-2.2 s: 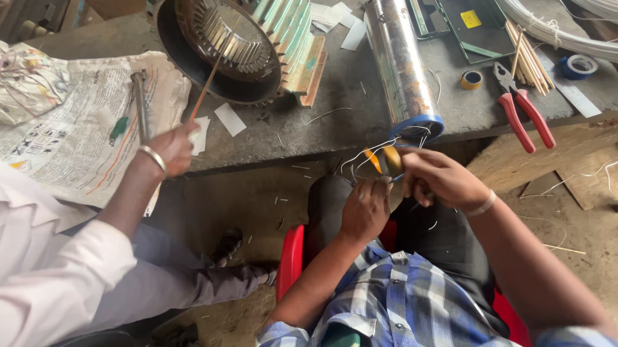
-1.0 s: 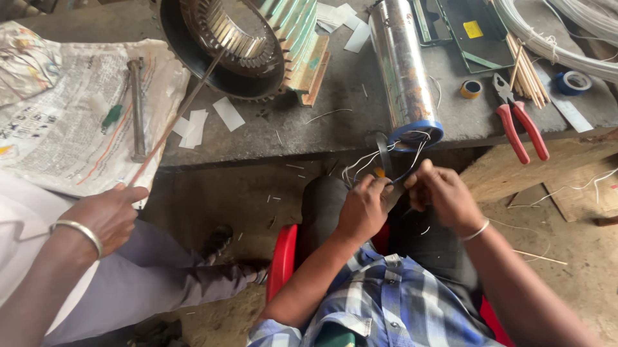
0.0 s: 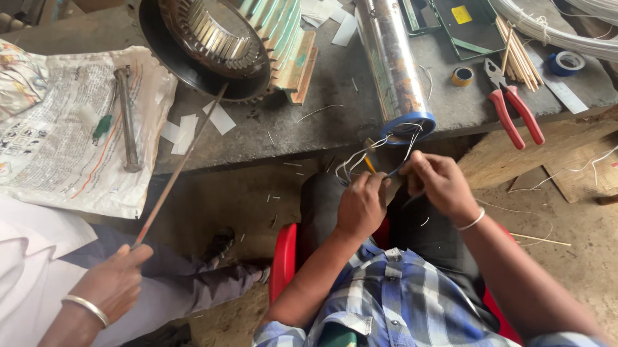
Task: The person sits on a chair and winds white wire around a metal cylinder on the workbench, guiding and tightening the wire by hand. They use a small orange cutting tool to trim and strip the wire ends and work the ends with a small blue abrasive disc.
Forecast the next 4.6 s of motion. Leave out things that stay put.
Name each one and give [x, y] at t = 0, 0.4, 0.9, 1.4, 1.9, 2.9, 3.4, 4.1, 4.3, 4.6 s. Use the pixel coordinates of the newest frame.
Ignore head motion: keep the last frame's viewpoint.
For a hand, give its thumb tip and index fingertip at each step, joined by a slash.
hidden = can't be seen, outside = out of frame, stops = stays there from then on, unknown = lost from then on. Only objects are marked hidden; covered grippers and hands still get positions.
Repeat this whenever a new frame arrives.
black tape strip with orange backing: [371, 164] [399, 188] [390, 164] [398, 185] [415, 188] [405, 196] [393, 159] [406, 173] [409, 177] [399, 154]
white lead wires: [377, 156] [384, 160] [369, 153] [384, 156] [383, 155] [390, 148] [373, 152] [388, 150] [383, 150] [371, 150]
left hand: [386, 182]/[383, 175] [390, 179]/[391, 177] [386, 183]/[385, 175] [390, 177]/[391, 174] [385, 172]/[386, 169] [396, 172]/[399, 167] [396, 181]/[394, 169] [395, 171]/[398, 168] [387, 165]/[389, 162] [392, 174]/[392, 167]
right hand: [410, 153]/[400, 172] [402, 194]/[401, 198] [406, 157]/[391, 164] [411, 157]/[407, 158] [419, 187]/[413, 193] [403, 173]/[395, 170] [397, 161]/[394, 160] [399, 171]/[393, 155] [407, 175]/[404, 177] [406, 158]/[401, 158]

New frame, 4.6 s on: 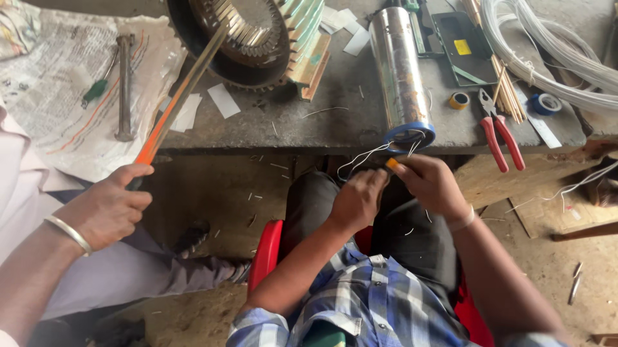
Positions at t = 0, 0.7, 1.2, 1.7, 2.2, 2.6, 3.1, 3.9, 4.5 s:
black tape strip with orange backing: [392, 164] [388, 186] [388, 158] [386, 158] [384, 158] [386, 159] [388, 160] hidden hidden
white lead wires: [367, 156] [382, 156] [364, 157] [380, 156] [362, 157] [381, 155] [367, 155] [378, 156] [382, 155]
left hand: [384, 182]/[385, 175] [382, 173]/[386, 170] [385, 181]/[385, 168] [384, 173]/[386, 168] [385, 176]/[384, 168] [387, 175]/[392, 167] [390, 179]/[389, 169] [395, 174]/[393, 175] [390, 172]/[391, 169]
right hand: [399, 168]/[393, 169] [393, 184]/[388, 185] [400, 162]/[391, 169] [390, 178]/[386, 182] [400, 160]/[390, 155] [393, 171]/[383, 171] [398, 160]/[390, 170] [404, 169]/[403, 172] [394, 173]/[387, 172]

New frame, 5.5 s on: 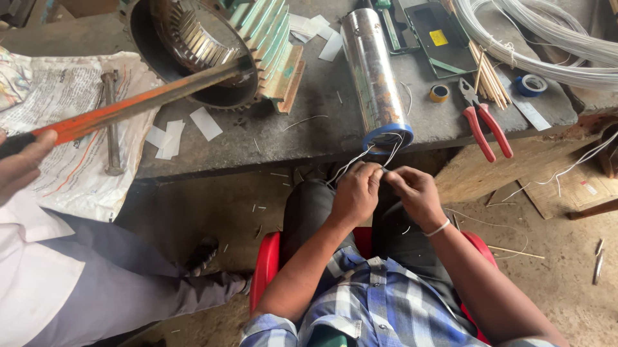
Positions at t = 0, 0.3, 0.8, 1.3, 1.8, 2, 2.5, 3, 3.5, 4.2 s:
black tape strip with orange backing: hidden hidden [371, 159] [415, 186] hidden hidden hidden hidden hidden hidden
white lead wires: [368, 157] [360, 157] [370, 157] [371, 157] [371, 154] [369, 156] [347, 153] [352, 169] stops
left hand: [380, 169]/[380, 167] [381, 176]/[380, 169] [388, 173]/[389, 169] [388, 170]/[385, 170] [387, 167]/[387, 169] [389, 170]/[388, 167] [366, 164]/[358, 163] [350, 171]/[332, 153] [357, 186]/[357, 178] [354, 192]/[356, 187]
right hand: [387, 172]/[384, 176] [388, 162]/[388, 169] [395, 165]/[384, 159] [394, 177]/[394, 172] [389, 183]/[390, 178] [375, 217]/[372, 212] [373, 240]/[370, 236] [371, 240]/[369, 235] [375, 243]/[374, 237] [377, 245]/[377, 239]

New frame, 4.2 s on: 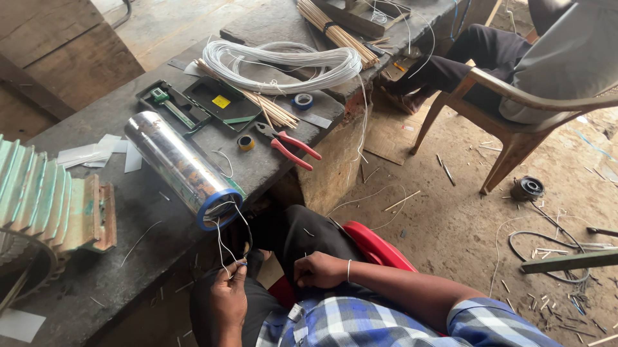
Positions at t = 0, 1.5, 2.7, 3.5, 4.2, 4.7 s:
black tape strip with orange backing: hidden hidden [276, 259] [278, 249] [289, 220] [285, 242]
white lead wires: [232, 242] [242, 240] [234, 230] [226, 235] [232, 226] [243, 224]
left hand: [244, 259]/[245, 254] [251, 269]/[253, 267] [248, 276]/[233, 275] [248, 261]/[246, 252] [251, 253]/[246, 245] [258, 250]/[253, 241]
right hand: [299, 286]/[296, 280] [286, 264]/[278, 260] [261, 244]/[258, 244] [265, 228]/[264, 230] [280, 197]/[277, 198] [271, 233]/[269, 232]

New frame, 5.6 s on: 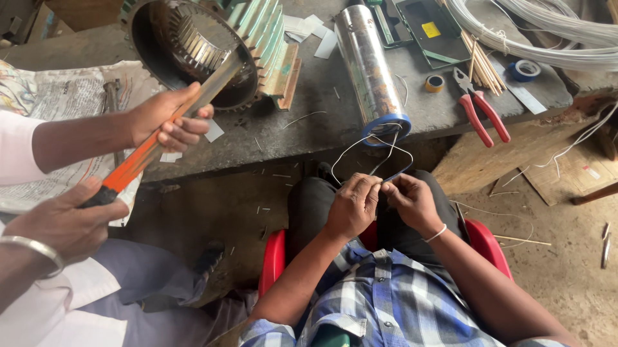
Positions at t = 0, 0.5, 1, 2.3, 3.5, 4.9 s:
black tape strip with orange backing: [380, 181] [367, 172] [375, 197] [369, 193] [367, 205] [397, 214]
white lead wires: [379, 157] [356, 153] [367, 158] [365, 154] [365, 159] [374, 158]
left hand: [379, 185]/[380, 179] [369, 187]/[361, 179] [370, 189]/[368, 183] [363, 182]/[364, 180] [370, 189]/[374, 184] [372, 186]/[373, 177]
right hand: [381, 183]/[381, 186] [372, 172]/[371, 169] [404, 163]/[398, 161] [394, 167]/[392, 168] [370, 190]/[363, 190] [395, 205]/[388, 205]

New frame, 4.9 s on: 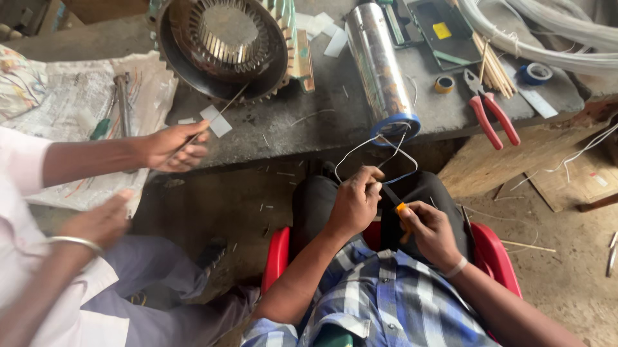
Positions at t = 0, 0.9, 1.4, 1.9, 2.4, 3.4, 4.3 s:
black tape strip with orange backing: [403, 214] [367, 175] [392, 215] [386, 196] [380, 175] [366, 162] [401, 197]
white lead wires: [382, 157] [367, 157] [373, 162] [373, 158] [384, 157] stops
right hand: [402, 205]/[394, 205] [398, 183]/[388, 176] [380, 189]/[375, 192] [391, 178]/[391, 180] [408, 176]/[401, 177] [418, 161]/[406, 171] [404, 201]/[402, 206]

